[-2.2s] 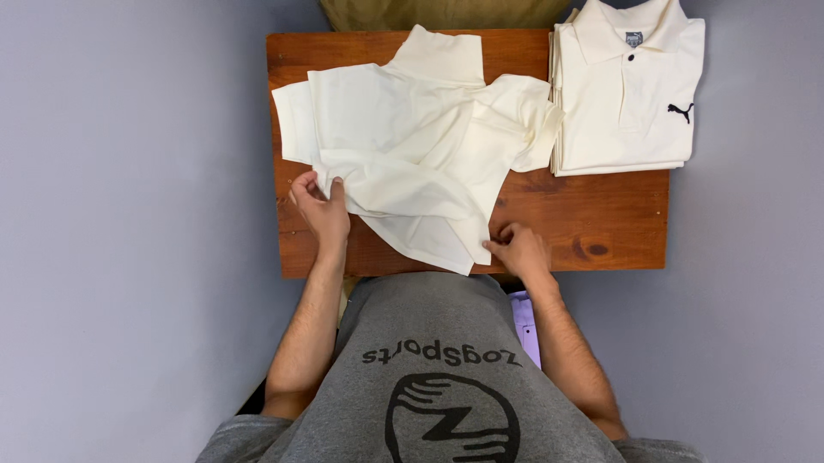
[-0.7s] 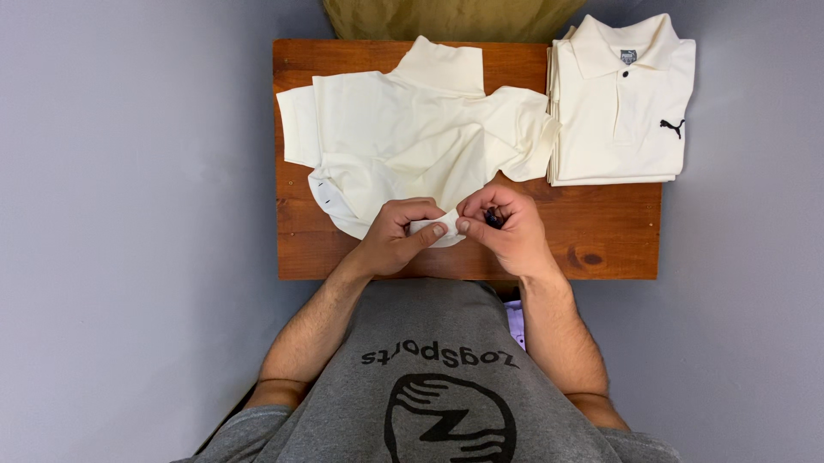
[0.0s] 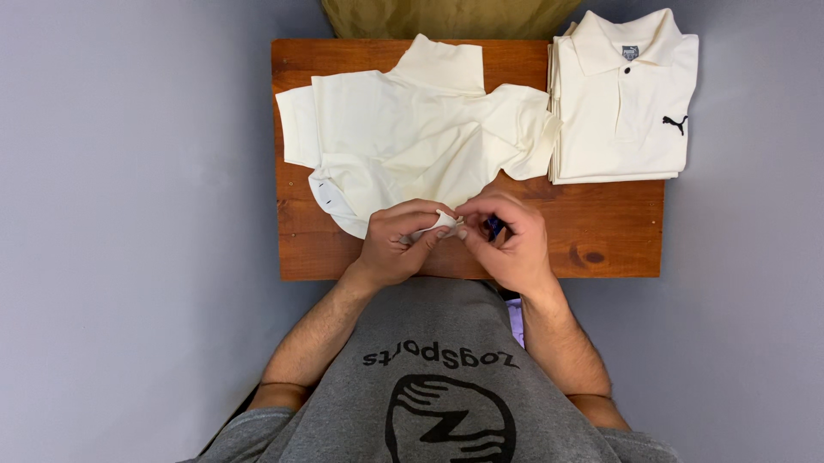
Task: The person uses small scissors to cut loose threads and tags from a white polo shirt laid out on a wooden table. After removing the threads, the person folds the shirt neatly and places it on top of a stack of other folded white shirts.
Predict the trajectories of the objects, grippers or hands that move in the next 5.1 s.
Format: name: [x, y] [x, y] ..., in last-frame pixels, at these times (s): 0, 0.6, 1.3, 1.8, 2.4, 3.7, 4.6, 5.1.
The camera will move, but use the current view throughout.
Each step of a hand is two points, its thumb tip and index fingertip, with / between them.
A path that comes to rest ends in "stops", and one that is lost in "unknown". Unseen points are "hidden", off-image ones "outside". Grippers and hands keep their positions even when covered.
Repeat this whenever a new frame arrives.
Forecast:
small dark blue thread scissors: [493, 226] [492, 221] [475, 225] [481, 227] [477, 234] [499, 222] [490, 233] [498, 243]
left hand: [451, 232]/[454, 235] [451, 235]/[454, 236] [451, 233]/[454, 232] [453, 235]/[456, 235] [455, 242]/[454, 245] [418, 199]/[422, 187] [449, 241]/[458, 248] [452, 248]/[457, 252]
right hand: [454, 234]/[459, 217] [468, 220]/[464, 220] [471, 235]/[468, 214] [478, 234]/[473, 219] [471, 241]/[469, 223] [464, 226]/[473, 206] [454, 240]/[478, 232] [457, 245]/[461, 241]

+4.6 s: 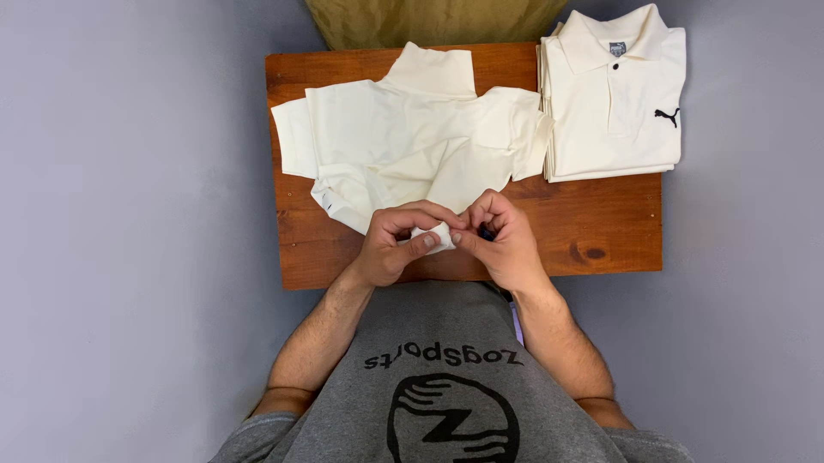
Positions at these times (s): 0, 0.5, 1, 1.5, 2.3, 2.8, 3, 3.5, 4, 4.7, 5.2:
small dark blue thread scissors: [487, 231] [494, 241] [485, 223] [470, 235] [482, 229] [486, 267] [477, 279] [462, 236] [459, 225] [456, 212] [484, 215]
left hand: [444, 239]/[453, 246] [448, 247]/[454, 251] [443, 241]/[451, 248] [442, 243]/[449, 251] [439, 227]/[450, 229] [429, 223]/[439, 247] [433, 224]/[441, 238] [413, 243]/[407, 243] [352, 170]/[338, 164] [462, 181]/[460, 157] [449, 222]/[451, 185]
right hand: [451, 239]/[474, 231] [454, 244]/[458, 240] [488, 242]/[480, 212] [472, 244]/[462, 229] [446, 243]/[453, 221] [473, 239]/[466, 237] [463, 245]/[463, 252] [447, 249]/[443, 230] [531, 194]/[534, 192] [435, 217]/[443, 213] [463, 218]/[463, 196]

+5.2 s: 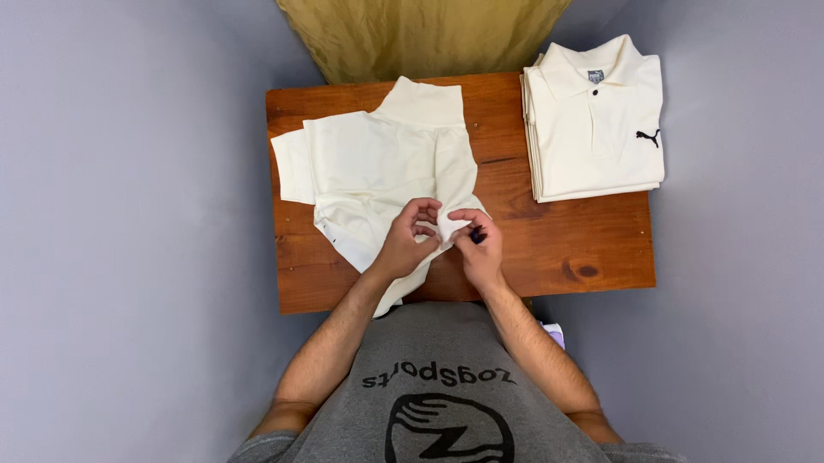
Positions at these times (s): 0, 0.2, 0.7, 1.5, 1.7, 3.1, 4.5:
white polo shirt: [389, 174] [389, 175] [387, 178] [382, 185] [383, 186] [410, 202] [445, 203]
small dark blue thread scissors: [475, 235] [469, 237] [485, 218] [497, 221] [492, 222] [483, 248] [490, 220]
left hand: [442, 243]/[442, 208] [435, 235]/[440, 208] [404, 207]/[409, 199] [389, 196]/[416, 186] [382, 203]/[396, 180] [317, 178]/[298, 182] [391, 202]/[394, 195]
right hand: [455, 239]/[454, 218] [451, 241]/[461, 208] [471, 212]/[477, 217] [496, 196]/[466, 208] [486, 201]/[466, 203] [465, 261]/[464, 256] [482, 211]/[481, 213]

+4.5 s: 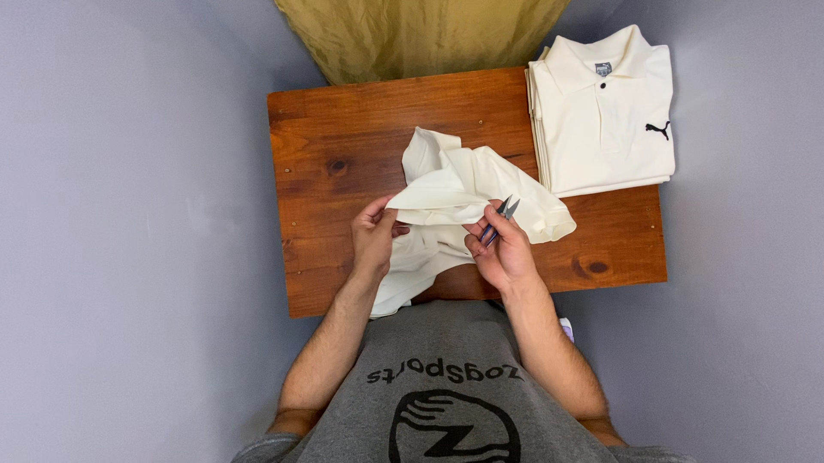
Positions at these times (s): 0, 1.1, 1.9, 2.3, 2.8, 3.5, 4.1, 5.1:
white polo shirt: [451, 206] [458, 207] [454, 213] [450, 216] [440, 217] [433, 224] [428, 160] [420, 211]
small dark blue thread scissors: [497, 223] [491, 228] [510, 226] [496, 249] [519, 180] [557, 189] [600, 199] [476, 274]
left hand: [396, 206]/[399, 198] [382, 217]/[394, 181] [394, 232]/[404, 226] [356, 233]/[364, 226] [410, 162]/[376, 143] [384, 192]/[375, 181] [309, 203]/[307, 189] [397, 309]/[395, 306]
right hand: [488, 213]/[488, 215] [489, 203]/[483, 213] [481, 231]/[498, 233] [466, 255]/[483, 260] [500, 186]/[514, 173] [495, 188]/[506, 190] [570, 194]/[586, 209] [460, 291]/[456, 285]

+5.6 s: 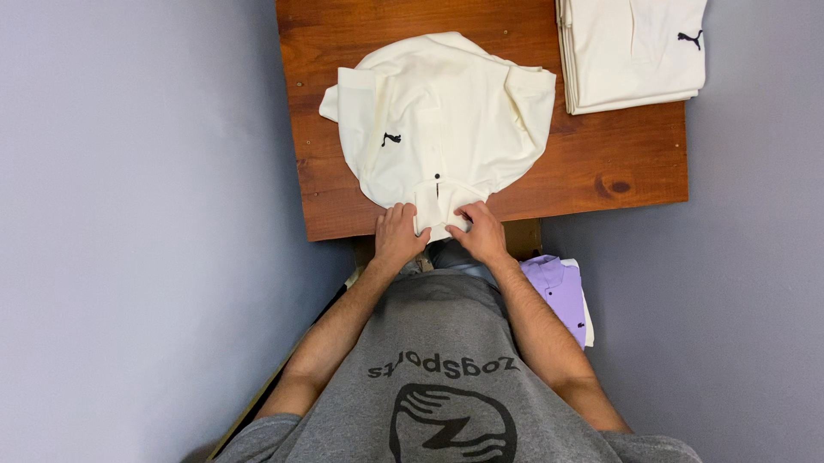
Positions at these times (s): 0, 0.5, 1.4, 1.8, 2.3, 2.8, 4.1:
white polo shirt: [435, 126] [441, 127] [450, 107] [453, 103] [450, 108] [453, 100] [470, 108]
small dark blue thread scissors: hidden hidden [512, 142] [516, 141] [506, 165] [510, 136] [533, 108]
left hand: [435, 233]/[419, 215] [400, 181]/[404, 175] [408, 131]/[404, 124] [404, 138]/[384, 135] [432, 182]/[410, 186] [433, 169]/[417, 130] [467, 164]/[466, 155]
right hand: [445, 231]/[452, 213] [462, 206]/[465, 203] [493, 157]/[488, 149] [486, 138]/[497, 143] [489, 153]/[492, 165] [485, 136]/[491, 148] [497, 104]/[514, 98]

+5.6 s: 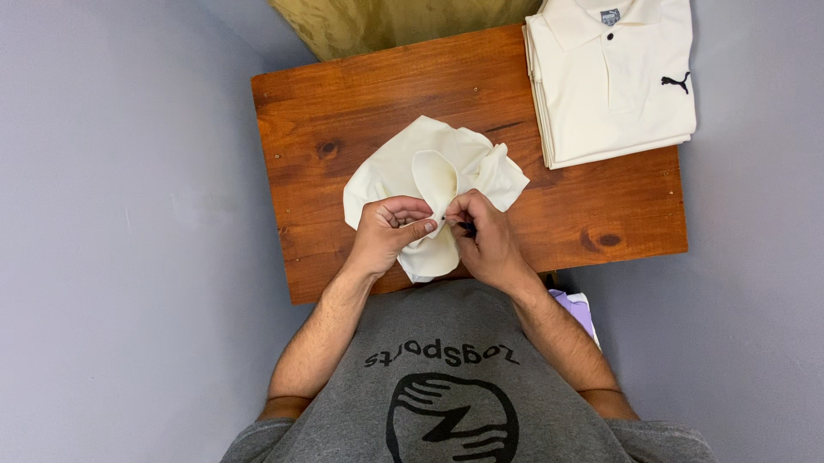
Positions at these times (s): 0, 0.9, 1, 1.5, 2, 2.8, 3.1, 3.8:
white polo shirt: [433, 186] [431, 188] [430, 187] [430, 188] [431, 192] [425, 197] [425, 198] [429, 204]
small dark blue thread scissors: [467, 229] [486, 215] [488, 214] [461, 212] [478, 208] [474, 214] [487, 204] [473, 240]
left hand: [438, 232]/[432, 213] [434, 219]/[428, 204] [428, 214]/[422, 201] [433, 220]/[428, 206] [441, 229]/[442, 205] [404, 196]/[416, 185] [395, 196]/[405, 181] [416, 201]/[424, 188]
right hand: [450, 222]/[453, 220] [457, 205]/[453, 211] [459, 210]/[473, 195] [459, 221]/[459, 204] [449, 224]/[476, 197] [459, 226]/[464, 205] [462, 213]/[476, 190] [451, 247]/[456, 239]

